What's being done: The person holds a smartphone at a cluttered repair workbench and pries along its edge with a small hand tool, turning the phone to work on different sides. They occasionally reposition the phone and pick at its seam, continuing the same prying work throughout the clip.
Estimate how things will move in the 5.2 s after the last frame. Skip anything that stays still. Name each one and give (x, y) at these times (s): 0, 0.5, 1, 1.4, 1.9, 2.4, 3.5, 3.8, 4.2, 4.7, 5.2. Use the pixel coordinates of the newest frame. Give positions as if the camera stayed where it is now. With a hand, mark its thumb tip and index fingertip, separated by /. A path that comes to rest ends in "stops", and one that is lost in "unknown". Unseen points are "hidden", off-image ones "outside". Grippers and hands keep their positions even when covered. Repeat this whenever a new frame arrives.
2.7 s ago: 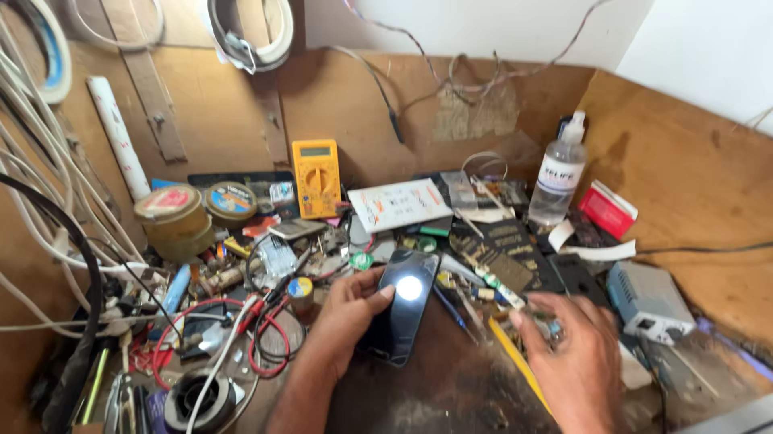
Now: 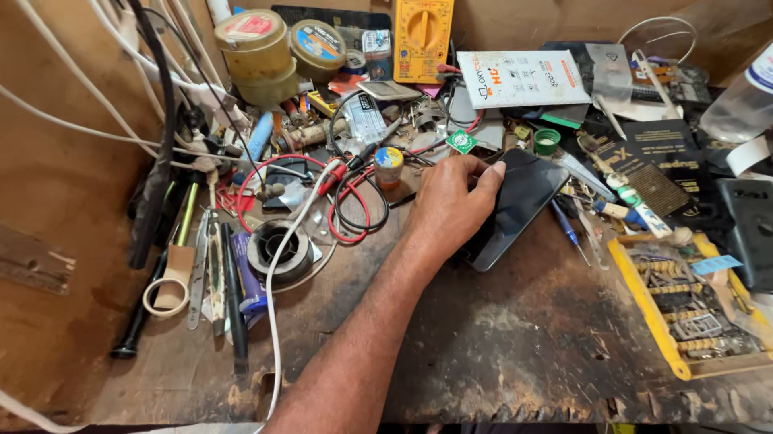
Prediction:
black smartphone: (512, 210) (520, 209) (515, 202) (513, 203) (513, 198) (495, 180) (521, 189) (516, 189) (511, 187) (516, 176) (510, 172)
left hand: (500, 165)/(487, 175) (508, 164)/(493, 174) (507, 156)/(491, 167) (505, 153)/(491, 168) (497, 149)/(485, 165) (475, 146)/(484, 148) (520, 154)/(519, 152) (517, 155)/(521, 154) (503, 151)/(516, 158) (509, 144)/(503, 136) (505, 146)/(472, 132)

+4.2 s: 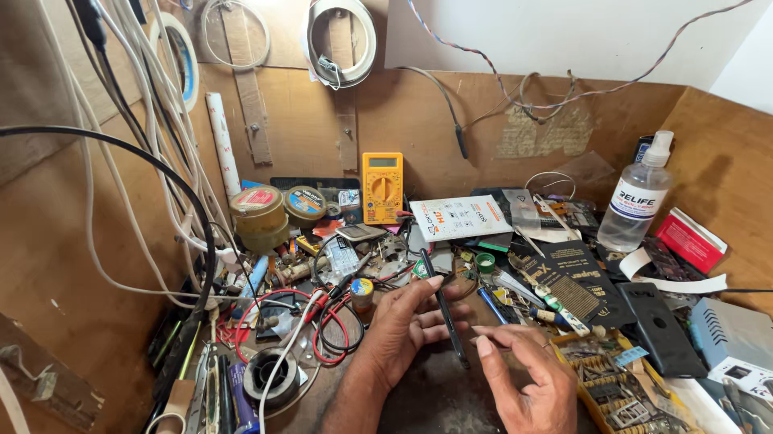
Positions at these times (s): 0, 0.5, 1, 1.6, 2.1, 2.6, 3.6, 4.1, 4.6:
black smartphone: (443, 307) (444, 299) (441, 295) (437, 296) (437, 297) (441, 300) (399, 280) (408, 286) (409, 284)
left hand: (431, 282)/(446, 284) (434, 277)/(434, 269) (433, 278)/(415, 266) (440, 283)/(412, 267) (442, 286)/(411, 265) (445, 288)/(412, 266) (388, 257)/(398, 247) (410, 262)/(412, 256) (410, 259)/(409, 254)
right hand: (486, 344)/(484, 330) (485, 346)/(481, 329) (474, 346)/(483, 329) (475, 339)/(481, 331) (471, 329)/(484, 336) (472, 337)/(486, 345) (507, 348)/(511, 344) (463, 308)/(447, 288) (480, 302)/(467, 287)

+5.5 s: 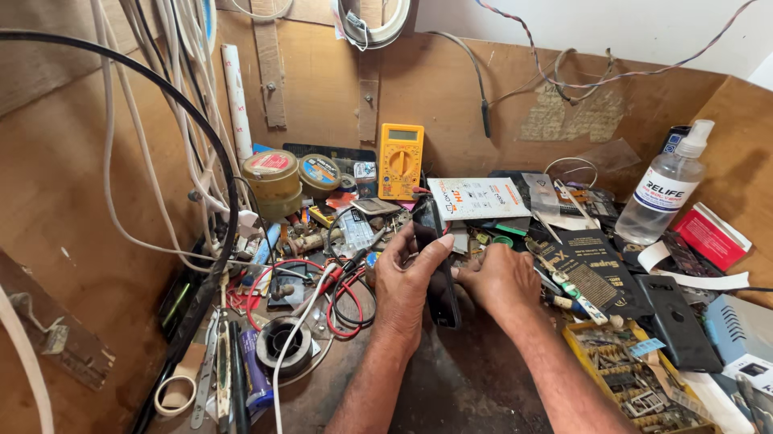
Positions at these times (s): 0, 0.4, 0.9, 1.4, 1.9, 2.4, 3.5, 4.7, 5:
black smartphone: (436, 263) (434, 265) (434, 265) (434, 266) (435, 265) (434, 264) (443, 269) (453, 303) (439, 293)
left hand: (443, 241)/(437, 232) (442, 242)/(435, 227) (443, 241)/(438, 230) (445, 242)/(440, 229) (444, 243)/(441, 228) (446, 243)/(440, 229) (455, 248)/(445, 234) (474, 263)/(473, 285) (451, 258)/(453, 271)
right hand: (454, 274)/(473, 273) (459, 271)/(477, 268) (457, 266)/(475, 265) (454, 262)/(471, 263) (465, 266)/(489, 259) (448, 266)/(479, 254) (482, 265)/(480, 257) (491, 259)/(491, 253) (500, 260)/(501, 253)

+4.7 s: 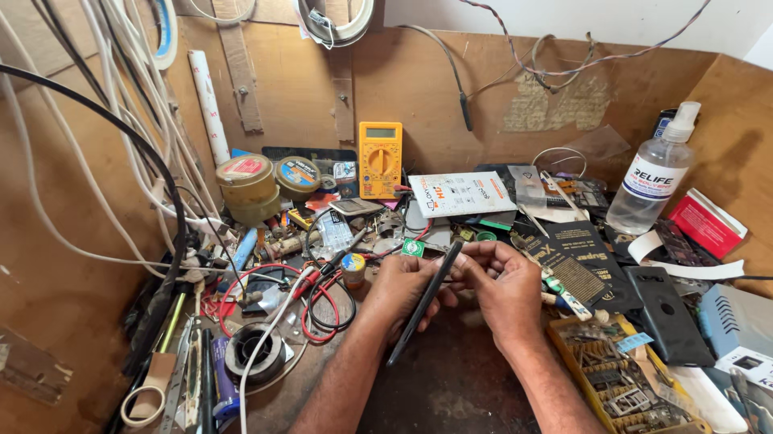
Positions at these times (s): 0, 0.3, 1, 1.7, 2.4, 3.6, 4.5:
black smartphone: (425, 303) (412, 293) (401, 272) (416, 254) (413, 250) stops
thin metal pry pin: hidden hidden hidden (475, 256) (464, 268) (451, 278) (459, 284)
left hand: (444, 261)/(445, 284) (423, 257)/(426, 270) (388, 223)/(427, 259) (425, 233)/(409, 219) (411, 228)/(405, 220) (417, 232)/(405, 228) (415, 230)/(400, 228)
right hand: (460, 257)/(460, 250) (470, 257)/(472, 250) (482, 251)/(478, 248) (487, 250)/(485, 248) (473, 260)/(473, 252) (460, 271)/(464, 269) (461, 269)/(466, 260)

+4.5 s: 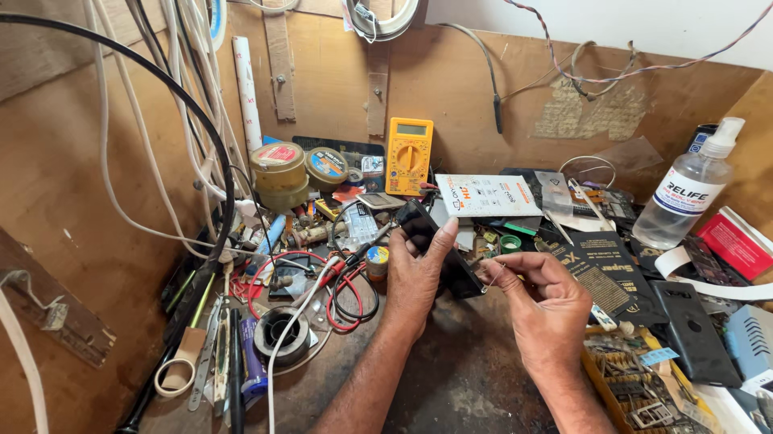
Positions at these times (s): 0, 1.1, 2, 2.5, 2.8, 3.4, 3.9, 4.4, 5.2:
thin metal pry pin: (489, 283) (481, 286) (483, 285) (508, 273) (502, 276) (502, 281) (555, 288) hidden hidden
left hand: (448, 226)/(430, 224) (451, 230)/(432, 222) (456, 230)/(425, 226) (455, 230)/(419, 228) (455, 230)/(413, 227) (442, 229)/(441, 226) (462, 233)/(411, 230) (473, 245)/(426, 217) (469, 238)/(423, 230)
right hand: (493, 268)/(498, 260) (485, 275)/(490, 264) (490, 272)/(496, 266) (525, 258)/(531, 253) (507, 266)/(513, 259) (505, 275)/(509, 263) (552, 294)/(559, 282) (599, 324)/(604, 316) (486, 306)/(489, 299)

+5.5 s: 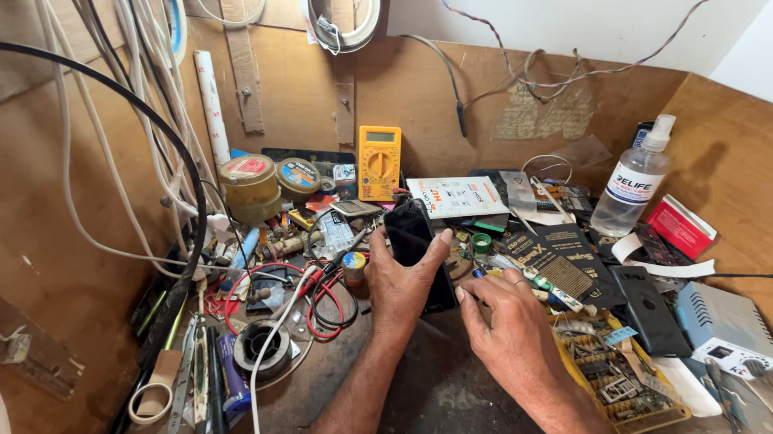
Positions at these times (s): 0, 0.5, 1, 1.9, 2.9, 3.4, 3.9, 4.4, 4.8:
thin metal pry pin: hidden hidden hidden hidden hidden hidden (521, 294) (474, 294) (467, 292)
left hand: (446, 236)/(404, 230) (452, 244)/(401, 223) (444, 239)/(399, 227) (454, 248)/(402, 223) (456, 255)/(413, 239) (451, 252)/(422, 235) (441, 248)/(422, 235) (443, 246)/(413, 235) (441, 246)/(398, 239)
right hand: (462, 294)/(466, 290) (457, 304)/(465, 307) (462, 297)/(454, 301) (448, 298)/(449, 306) (581, 317)/(589, 317) (567, 318)/(578, 325) (537, 300)/(533, 284) (491, 293)/(489, 286) (484, 293)/(484, 290)

